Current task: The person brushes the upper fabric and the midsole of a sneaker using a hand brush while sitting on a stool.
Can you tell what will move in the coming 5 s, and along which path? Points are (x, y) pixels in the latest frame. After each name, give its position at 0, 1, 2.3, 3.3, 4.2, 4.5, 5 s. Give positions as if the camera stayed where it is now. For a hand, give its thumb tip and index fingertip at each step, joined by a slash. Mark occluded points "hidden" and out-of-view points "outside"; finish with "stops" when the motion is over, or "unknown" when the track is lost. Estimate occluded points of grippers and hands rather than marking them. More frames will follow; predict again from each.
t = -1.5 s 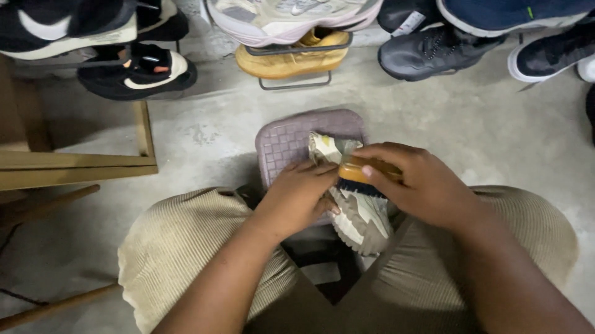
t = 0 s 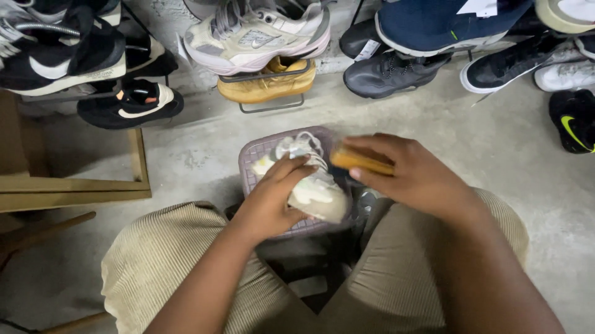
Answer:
white and beige sneaker: (307, 182) (301, 202) (284, 168) (285, 164) (291, 161) (290, 166) (294, 187)
wooden hand brush with black bristles: (363, 163) (330, 187) (339, 164) (327, 179) (313, 186) (333, 179) (347, 179)
left hand: (314, 219)/(316, 169) (306, 230)/(305, 177) (314, 196)/(281, 145) (302, 194)/(283, 143) (310, 197)/(290, 147) (318, 198)/(294, 147) (313, 225)/(309, 166)
right hand: (353, 165)/(345, 140) (324, 197)/(304, 164) (336, 177)/(335, 137) (324, 197)/(320, 161) (318, 198)/(296, 189) (323, 193)/(329, 170) (342, 198)/(326, 156)

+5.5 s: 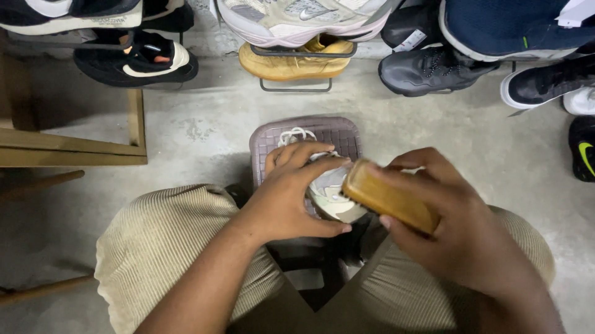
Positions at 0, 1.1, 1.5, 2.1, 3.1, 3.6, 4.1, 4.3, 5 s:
white and beige sneaker: (327, 187) (317, 165) (321, 171) (319, 156) (319, 163) (325, 167) (332, 167) (333, 169) (337, 174)
wooden hand brush with black bristles: (389, 198) (388, 174) (382, 171) (387, 171) (352, 171) (359, 180) (384, 147) (384, 146) (386, 150)
left hand: (345, 236)/(350, 163) (316, 202)/(323, 145) (310, 202)/(331, 153) (319, 183)/(323, 134) (331, 199)/(334, 141) (338, 203)/(343, 146) (338, 199)/(337, 147) (340, 203)/(341, 150) (343, 207)/(346, 158)
right hand: (387, 219)/(370, 164) (389, 185)/(397, 162) (384, 181)/(386, 160) (380, 192)/(401, 158) (382, 172)/(367, 172) (383, 185)/(364, 173) (408, 161)/(392, 130) (410, 161)/(403, 127) (425, 168)/(391, 130)

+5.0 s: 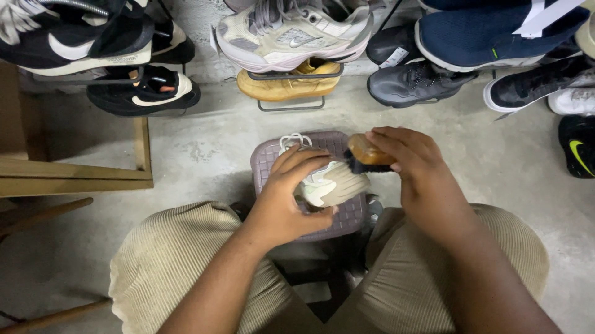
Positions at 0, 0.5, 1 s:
white and beige sneaker: (327, 180) (308, 161) (322, 184)
wooden hand brush with black bristles: (371, 155) (327, 187) (367, 160)
left hand: (335, 210)/(334, 164) (329, 221)/(332, 167) (323, 213)/(337, 168)
right hand: (408, 169)/(373, 136) (358, 190)/(314, 191) (396, 166)/(367, 142)

